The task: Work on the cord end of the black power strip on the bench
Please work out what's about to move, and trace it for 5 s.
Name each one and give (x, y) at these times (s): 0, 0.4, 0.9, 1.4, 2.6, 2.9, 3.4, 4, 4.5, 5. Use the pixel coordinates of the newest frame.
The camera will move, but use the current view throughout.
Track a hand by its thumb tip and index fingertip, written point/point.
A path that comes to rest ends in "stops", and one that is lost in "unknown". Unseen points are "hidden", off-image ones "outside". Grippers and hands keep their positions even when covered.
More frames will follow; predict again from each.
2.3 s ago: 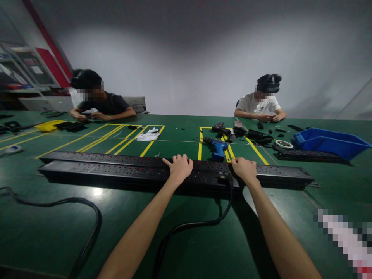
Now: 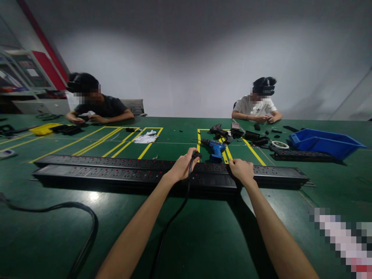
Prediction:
black plug with power cord: (195, 156) (197, 162) (198, 163) stops
left hand: (198, 158)/(198, 150) (198, 164)/(202, 158) (198, 166)/(203, 160) (196, 166)/(204, 160) (196, 167)/(204, 160) (195, 169)/(202, 159) (195, 169)/(193, 147) (194, 168)/(193, 147) (190, 161)/(187, 149) (192, 162)/(189, 158)
right hand: (231, 161)/(233, 166) (231, 160)/(232, 166) (231, 160)/(233, 166) (231, 160)/(232, 166) (231, 161)/(232, 166) (231, 160)/(232, 164) (196, 152)/(198, 155) (188, 154)/(189, 155) (189, 157)/(189, 156) (189, 157)/(189, 157)

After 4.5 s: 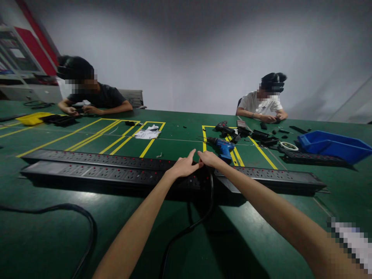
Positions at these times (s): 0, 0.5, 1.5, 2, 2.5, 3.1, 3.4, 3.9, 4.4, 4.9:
left hand: (202, 164)/(197, 150) (204, 165)/(199, 159) (203, 166)/(199, 165) (208, 166)/(203, 165) (209, 167)/(204, 163) (209, 167)/(209, 165) stops
right hand: (199, 158)/(199, 157) (200, 159)/(198, 158) (200, 159)/(200, 160) (215, 152)/(210, 155) (221, 164)/(222, 168) stops

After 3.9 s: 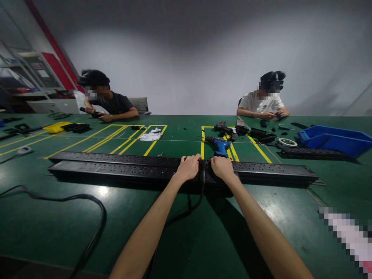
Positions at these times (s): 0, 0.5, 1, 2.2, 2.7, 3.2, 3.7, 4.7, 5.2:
right hand: (212, 158)/(215, 163) (212, 158)/(215, 163) (212, 158)/(215, 163) (212, 158)/(214, 163) (208, 166)/(203, 159) (204, 169)/(204, 159) (202, 164)/(204, 160) (199, 163)/(206, 161) (200, 163)/(207, 161)

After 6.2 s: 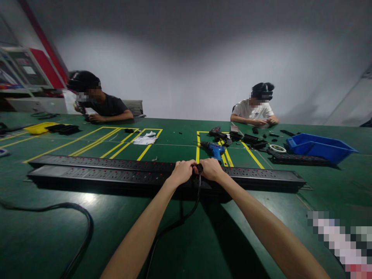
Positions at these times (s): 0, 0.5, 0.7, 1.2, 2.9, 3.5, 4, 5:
black plug with power cord: (199, 167) (204, 164) (206, 163) (222, 171) (225, 181) stops
left hand: (191, 166)/(197, 165) (190, 167)/(196, 164) (190, 166)/(196, 165) (191, 166)/(197, 167) (197, 164)/(195, 165) (192, 163)/(189, 165) stops
right hand: (196, 169)/(202, 167) (198, 163)/(203, 163) (200, 164)/(204, 160) (227, 176)/(216, 168) (290, 178)/(304, 173) (290, 177)/(295, 176) (288, 176)/(291, 174) (286, 174)/(284, 171)

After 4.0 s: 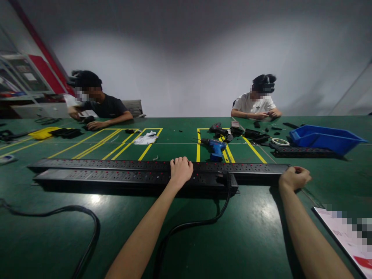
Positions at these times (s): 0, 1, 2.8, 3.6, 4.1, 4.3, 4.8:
black plug with power cord: (227, 177) (227, 177) (227, 177) (227, 177) (204, 162) (197, 161) (196, 161)
left hand: (190, 161)/(188, 162) (191, 161)/(188, 163) (191, 161)/(191, 162) (228, 192)/(241, 183) (208, 166)/(211, 161) (203, 164)/(206, 156) (202, 164)/(204, 156)
right hand: (291, 170)/(295, 168) (289, 168)/(287, 165) stops

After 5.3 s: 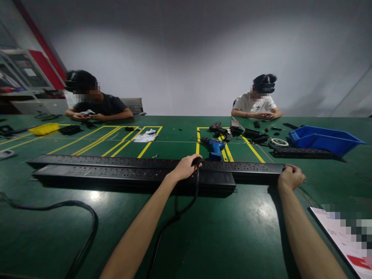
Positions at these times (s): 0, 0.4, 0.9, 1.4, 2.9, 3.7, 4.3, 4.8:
left hand: (201, 164)/(203, 158) (201, 166)/(203, 159) (202, 167)/(203, 159) (201, 167)/(203, 160) (196, 162)/(194, 160) (195, 164)/(193, 164) stops
right hand: (288, 167)/(287, 165) (287, 167)/(286, 165) (286, 168)/(286, 165) (257, 160)/(256, 158) (203, 163)/(202, 163) (203, 164)/(205, 167) stops

